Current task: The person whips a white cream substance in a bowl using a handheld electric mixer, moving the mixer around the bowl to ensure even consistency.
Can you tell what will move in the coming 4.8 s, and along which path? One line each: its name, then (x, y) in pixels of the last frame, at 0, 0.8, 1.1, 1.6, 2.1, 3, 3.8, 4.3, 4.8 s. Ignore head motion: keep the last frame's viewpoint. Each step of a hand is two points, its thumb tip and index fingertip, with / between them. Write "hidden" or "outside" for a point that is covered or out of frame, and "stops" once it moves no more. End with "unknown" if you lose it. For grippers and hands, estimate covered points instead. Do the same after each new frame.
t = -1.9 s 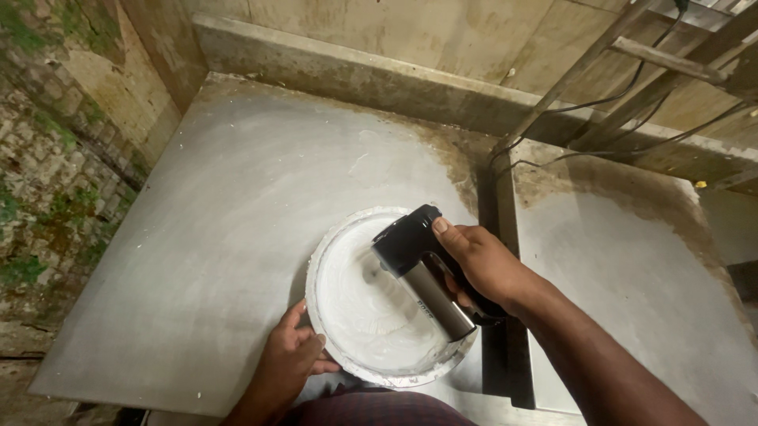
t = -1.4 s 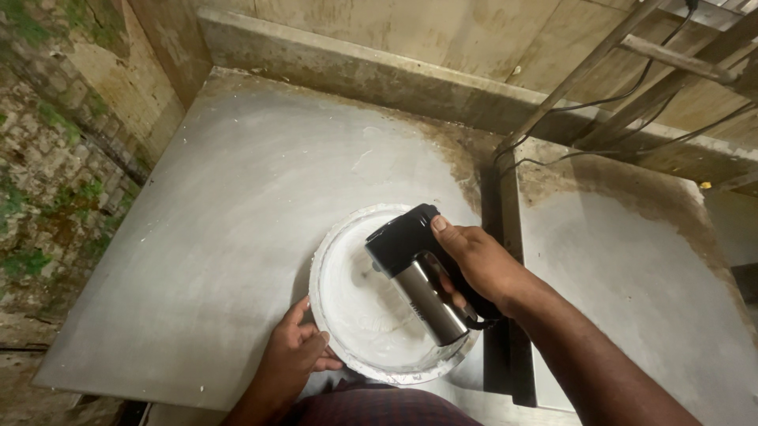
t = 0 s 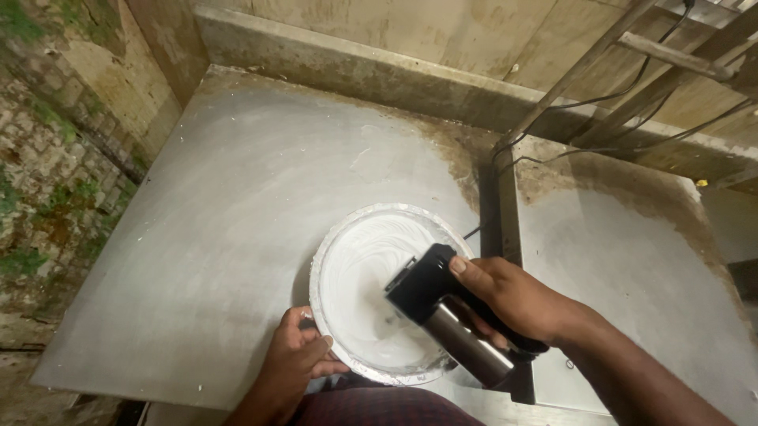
black and silver electric hand mixer: (457, 314) (453, 276) (457, 276) (441, 254) (430, 273) (472, 323) (431, 303) (460, 271) (482, 316)
right hand: (459, 256)/(469, 310) (458, 226)/(459, 268) (474, 218)/(481, 281) (475, 194)/(466, 253) (457, 209)/(453, 273) (481, 266)/(498, 329) (453, 244)/(451, 301) (496, 218)/(480, 273) (507, 250)/(501, 313)

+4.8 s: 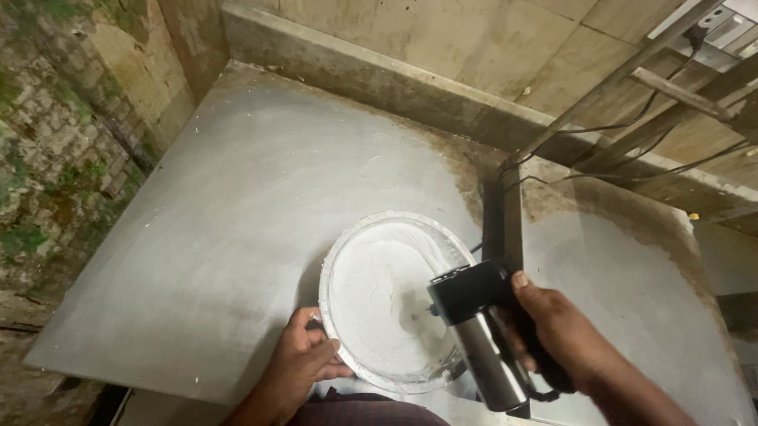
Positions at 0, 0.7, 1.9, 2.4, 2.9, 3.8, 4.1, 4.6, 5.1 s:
black and silver electric hand mixer: (489, 331) (471, 282) (467, 339) (481, 326) (483, 312) (466, 317) (469, 336) (490, 343) (467, 343)
left hand: (340, 333)/(331, 317) (335, 338)/(330, 311) (336, 346)/(333, 322) (334, 330)/(327, 309) (341, 311)/(336, 298) (357, 318)/(355, 298) (355, 318)/(354, 299) stops
right hand: (518, 268)/(508, 330) (511, 234)/(494, 280) (487, 282)/(494, 347) (490, 283)/(488, 323) (499, 268)/(491, 312) (506, 263)/(485, 313) (502, 282)/(495, 340) (514, 293)/(504, 331) (515, 289)/(494, 351)

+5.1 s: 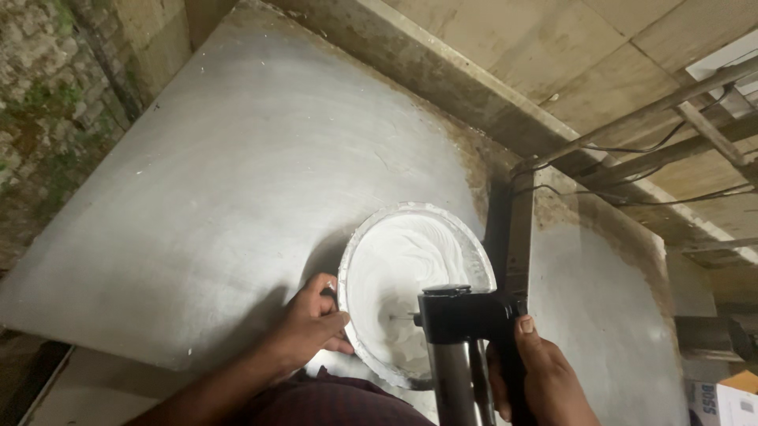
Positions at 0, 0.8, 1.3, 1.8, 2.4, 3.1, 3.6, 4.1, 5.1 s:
black and silver electric hand mixer: (467, 353) (470, 315) (474, 310) (470, 316) (468, 333) (493, 333) (473, 327) (492, 346) (465, 314)
right hand: (525, 308)/(492, 364) (553, 311)/(502, 320) (560, 310)/(505, 315) (552, 292)/(499, 318) (537, 288)/(492, 327) (545, 280)/(513, 331) (533, 273)/(494, 318) (534, 287)/(519, 353) (547, 303)/(495, 316)

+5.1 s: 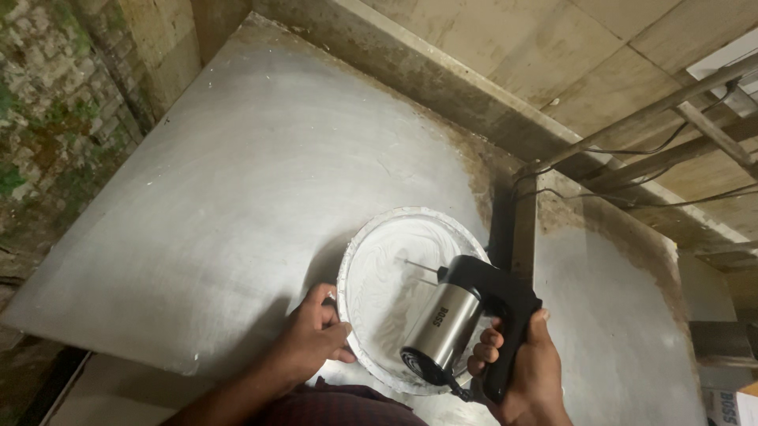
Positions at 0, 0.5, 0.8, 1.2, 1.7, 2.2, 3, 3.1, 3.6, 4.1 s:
black and silver electric hand mixer: (469, 322) (470, 322) (464, 327) (460, 329) (461, 334) (470, 346) (478, 357) (480, 355) (480, 359) (466, 335)
right hand: (551, 311)/(499, 324) (556, 319)/(501, 327) (547, 319)/(495, 330) (542, 317)/(491, 332) (542, 304)/(492, 333) (539, 297)/(499, 341) (540, 305)/(502, 348) (542, 305)/(504, 348) (537, 304)/(506, 361) (533, 289)/(489, 329)

